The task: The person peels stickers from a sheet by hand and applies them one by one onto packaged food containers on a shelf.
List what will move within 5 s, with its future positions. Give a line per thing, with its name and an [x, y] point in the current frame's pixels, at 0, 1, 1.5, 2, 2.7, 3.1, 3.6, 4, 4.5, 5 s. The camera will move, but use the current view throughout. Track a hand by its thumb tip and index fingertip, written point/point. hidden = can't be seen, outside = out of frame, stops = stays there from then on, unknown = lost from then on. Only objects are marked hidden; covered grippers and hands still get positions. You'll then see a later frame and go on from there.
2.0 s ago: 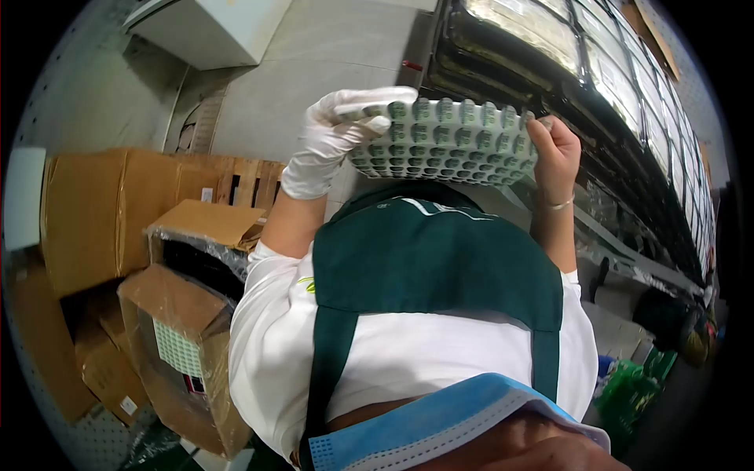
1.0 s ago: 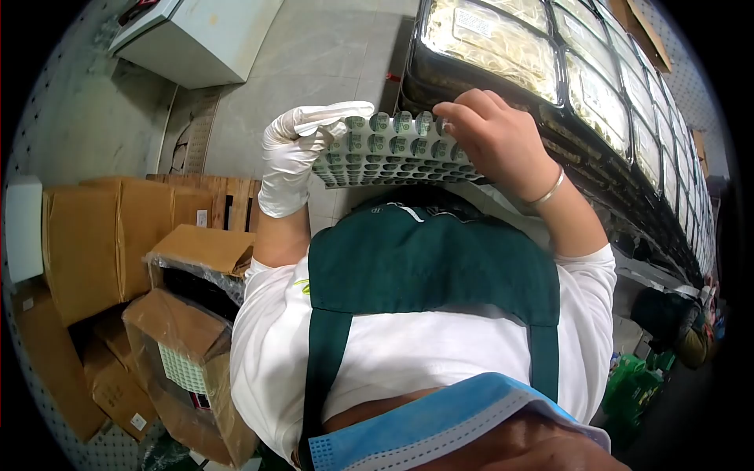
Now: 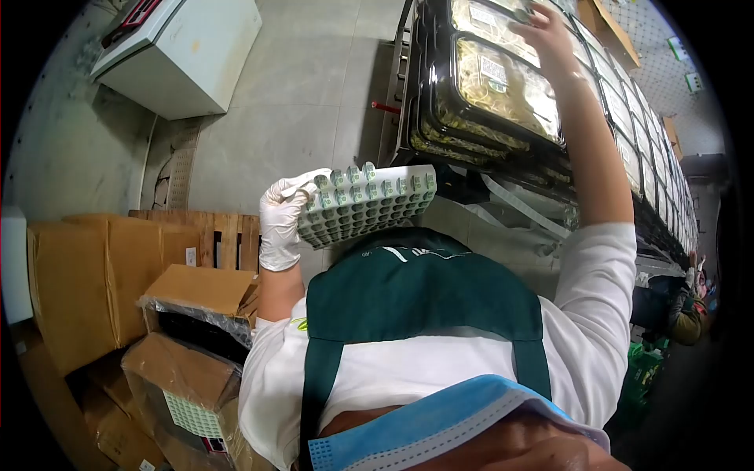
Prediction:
sheet of green stickers: [366, 203] [359, 186] [368, 174] [421, 200] [516, 225] [520, 216] [513, 202] [500, 193] [492, 190] [491, 188]
left hand: [312, 185]/[312, 180] [303, 199]/[298, 187] [314, 204]/[310, 190] [379, 173]/[383, 170] [495, 180]/[504, 182] [488, 177]/[491, 180] [482, 171]/[477, 169] [463, 169]/[465, 170] [451, 170]/[457, 167] [452, 184]/[453, 181]
right hand: [514, 21]/[531, 5] [524, 9]/outside outside [459, 179]/[439, 145] [538, 211]/[537, 203] [599, 137]/[609, 98] [595, 87]/[604, 67] [580, 73]/[586, 53] [591, 120]/[602, 94] [566, 31]/[566, 27]

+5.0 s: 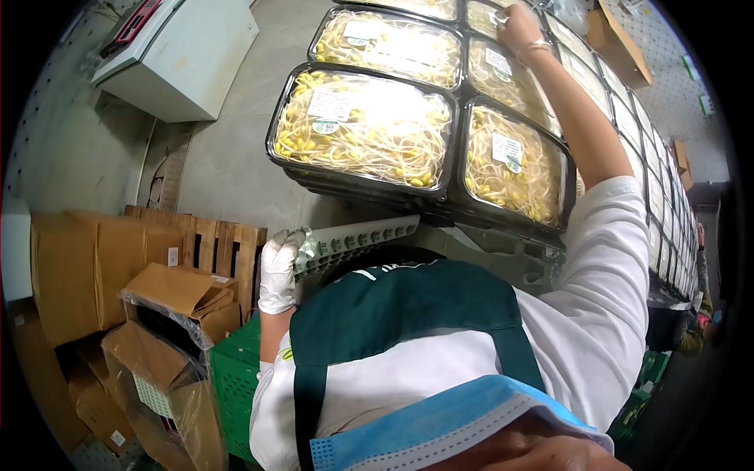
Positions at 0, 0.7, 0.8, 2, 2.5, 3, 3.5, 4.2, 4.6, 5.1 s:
sheet of green stickers: [353, 241] [351, 256] [361, 261] [522, 300] [520, 286] [506, 266] [499, 274] [507, 284] [510, 286] [501, 250]
left hand: [298, 240]/[307, 235] [298, 272]/[304, 266] [306, 278]/[310, 272] [503, 283]/[504, 282] [494, 274]/[494, 272] [462, 239]/[465, 237] [462, 263]/[456, 235] [464, 279]/[469, 258] [470, 264]/[471, 249] [447, 227]/[451, 214]
right hand: [507, 25]/[509, 20] outside outside [598, 206]/[607, 195] [585, 123]/[587, 129] [565, 274]/[580, 251] [549, 272]/[559, 250] [556, 269]/[557, 269] [552, 278]/[565, 266] [593, 217]/[594, 211]

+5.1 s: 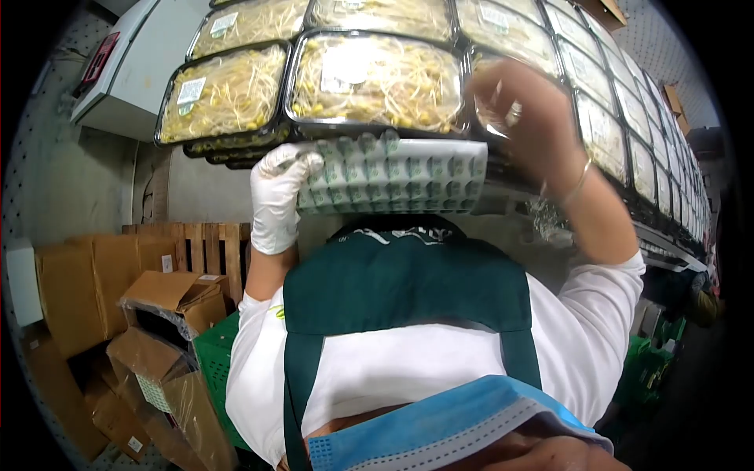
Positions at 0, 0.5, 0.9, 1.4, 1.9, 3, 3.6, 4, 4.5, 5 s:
sheet of green stickers: [392, 175] [371, 190] [387, 203] [408, 205] [483, 228] [555, 248] [529, 238] [528, 245] [533, 267] [591, 236]
left hand: [313, 161]/[313, 146] [305, 195]/[303, 184] [330, 219]/[326, 216] [358, 221]/[355, 217] [448, 251]/[445, 243] [544, 226]/[541, 218] [489, 220]/[485, 221] [484, 227]/[481, 230] [502, 242]/[501, 239] [573, 215]/[570, 208]
right hand: [483, 95]/[477, 84] outside outside outside [567, 5]/outside [574, 217]/[571, 215] [592, 73]/[605, 45] [618, 139]/[628, 110] [656, 164]/[662, 155] [650, 132]/[646, 126]

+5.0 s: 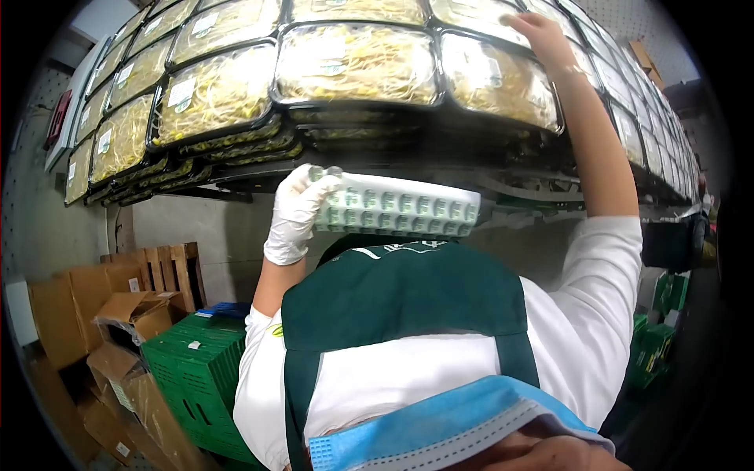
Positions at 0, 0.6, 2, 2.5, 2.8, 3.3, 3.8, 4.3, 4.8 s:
sheet of green stickers: [396, 205] [503, 170] [452, 158] [514, 271] [512, 281] [527, 262] [537, 199] [500, 189] [499, 186]
left hand: [334, 182]/[334, 174] [462, 149]/[465, 132] [451, 171]/[441, 141] [438, 278]/[435, 277] [469, 294]/[454, 267] [472, 261]/[462, 262] [492, 176]/[490, 179] [447, 175]/[445, 181] [446, 179]/[445, 184]
right hand: [502, 19]/[509, 21] [495, 142]/[487, 114] outside [571, 235]/[575, 203] [560, 239]/[555, 201] [580, 199]/[585, 175] [602, 166]/[604, 168] [576, 75]/[597, 44] [566, 36]/[567, 16]

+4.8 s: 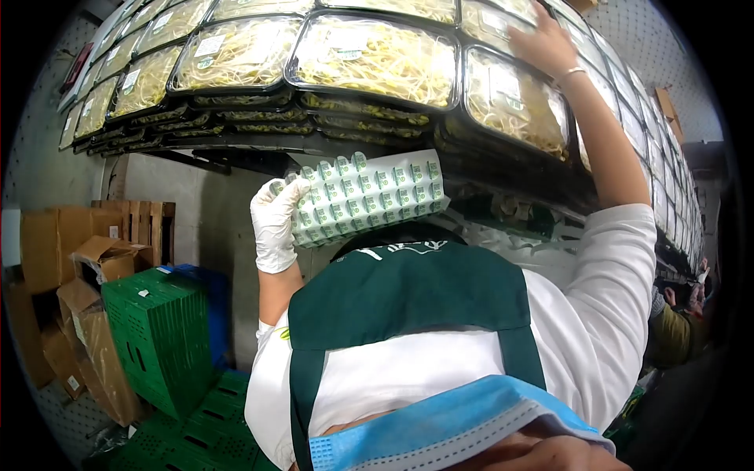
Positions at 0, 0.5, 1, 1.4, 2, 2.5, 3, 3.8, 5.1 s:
sheet of green stickers: [368, 197] [369, 187] [383, 194] [416, 213] [480, 291] [537, 244] [538, 236] [522, 220] [567, 243]
left hand: [302, 183]/[297, 187] [301, 184]/[294, 187] [318, 213]/[313, 208] [344, 217]/[337, 212] [459, 260]/[461, 253] [529, 213]/[529, 206] [513, 203]/[513, 200] [489, 199]/[488, 195] [549, 241]/[549, 228]
right hand: [527, 38]/[533, 16] outside outside outside [502, 259]/[497, 256] [562, 225]/[564, 211] [601, 149]/[626, 114] [585, 69]/[584, 68] [591, 57]/[576, 48]

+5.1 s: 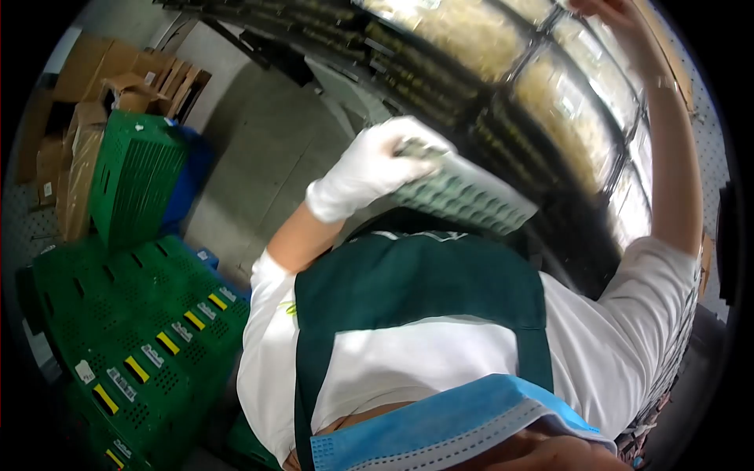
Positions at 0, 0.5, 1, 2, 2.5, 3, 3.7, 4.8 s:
sheet of green stickers: [462, 192] [470, 328] [528, 306] [500, 294] [468, 305] [517, 291] [494, 230] [485, 220]
left hand: [431, 171]/[438, 155] [444, 306]/[448, 300] [512, 284]/[521, 276] [456, 254]/[462, 238] [430, 257]/[429, 246] [488, 233]/[487, 221] [438, 195]/[430, 189] [436, 200]/[429, 198]
right hand: [588, 12]/[573, 2] [528, 281]/[533, 276] [644, 210]/[665, 194] [554, 302]/[571, 282] [543, 303]/[551, 305] [572, 283]/[571, 281] [668, 132]/[680, 136] [679, 153]/[690, 157]

